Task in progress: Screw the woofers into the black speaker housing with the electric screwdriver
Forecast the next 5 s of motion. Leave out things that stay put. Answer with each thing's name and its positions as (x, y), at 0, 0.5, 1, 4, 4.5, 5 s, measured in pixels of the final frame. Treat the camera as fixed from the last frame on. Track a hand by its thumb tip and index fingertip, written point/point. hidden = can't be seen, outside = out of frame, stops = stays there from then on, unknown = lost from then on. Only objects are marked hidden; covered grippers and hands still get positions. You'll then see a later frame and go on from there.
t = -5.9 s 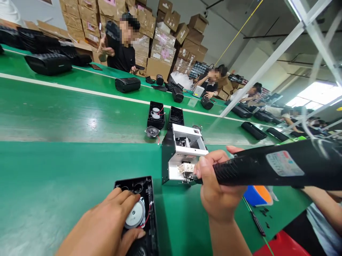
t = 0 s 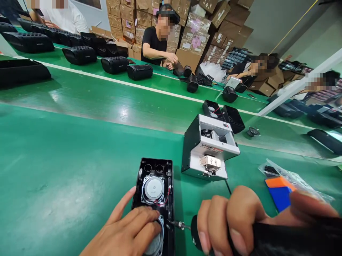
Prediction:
black electric screwdriver: hidden (282, 251) hidden hidden (245, 232) outside
black speaker housing: (154, 210) (155, 210) (155, 211) (156, 214) (152, 212) (159, 195)
silver woofer with red wire: (153, 237) (152, 241) (151, 238) (153, 236) (151, 235) (157, 207)
left hand: (151, 245)/(161, 236) (155, 223)/(167, 228) (159, 255)/(154, 221) (140, 240)/(158, 215) (134, 238)/(153, 214) (148, 209)/(162, 194)

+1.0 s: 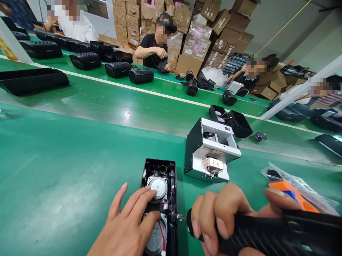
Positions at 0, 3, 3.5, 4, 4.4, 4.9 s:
black electric screwdriver: hidden hidden (245, 224) outside (295, 211) hidden
black speaker housing: (159, 210) (160, 213) (156, 210) (162, 194) stops
silver woofer with red wire: (156, 235) (157, 233) (155, 232) (161, 206) stops
left hand: (163, 253)/(158, 218) (145, 237)/(162, 213) (138, 235)/(157, 213) (152, 207)/(165, 193) (148, 210)/(166, 198) (146, 211)/(166, 200)

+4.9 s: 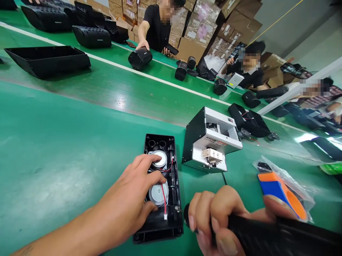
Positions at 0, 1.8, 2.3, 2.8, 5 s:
black speaker housing: (159, 185) hidden (144, 196) (147, 199) (147, 197)
silver woofer with red wire: (158, 192) hidden (166, 200) stops

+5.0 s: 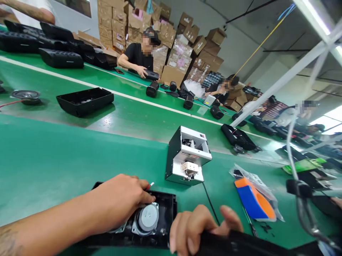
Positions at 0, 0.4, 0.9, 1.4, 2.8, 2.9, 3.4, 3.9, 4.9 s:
black electric screwdriver: (240, 246) (289, 180) (263, 189) (221, 220) (285, 211) (285, 198) (257, 161) (220, 230) (210, 227)
black speaker housing: (128, 217) (132, 214) (143, 222) (142, 223) (155, 206) (155, 206) (155, 206) (141, 222) (143, 223)
silver woofer with red wire: (148, 216) (138, 197) (144, 202) (144, 201) (150, 199) (150, 199) (150, 199) (145, 202) (146, 201)
left hand: (143, 200)/(149, 209) (126, 197)/(134, 180) (133, 231)/(146, 191) (134, 238)/(148, 192) (174, 178)/(175, 187) (191, 158)/(192, 163) (158, 166)/(163, 162) (137, 194)/(153, 191) (134, 197)/(152, 188)
right hand: outside/(221, 225) (220, 158)/(250, 153) (214, 171)/(244, 162) (184, 212)/(210, 194) (244, 184)/(296, 188) (241, 171)/(285, 171) (207, 160)/(224, 150) (196, 226)/(200, 242) (164, 214)/(188, 211)

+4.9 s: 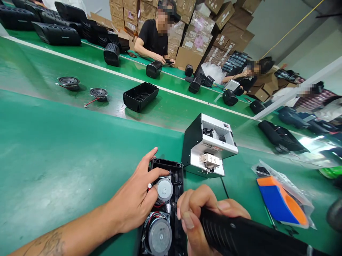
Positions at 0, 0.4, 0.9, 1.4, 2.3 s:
black electric screwdriver: (254, 237) (272, 242) outside outside (278, 230)
black speaker housing: (162, 210) (165, 205) (164, 195) (162, 195) (161, 200)
silver woofer with red wire: (164, 189) (164, 188) (162, 178) stops
left hand: (151, 183)/(169, 176) (149, 178)/(162, 167) (148, 170)/(159, 162) (148, 170)/(158, 165) (148, 173)/(159, 167)
right hand: (188, 207)/(222, 212) (207, 214)/(249, 204) (253, 152)/(300, 153) (267, 163)/outside (239, 212)/(254, 218)

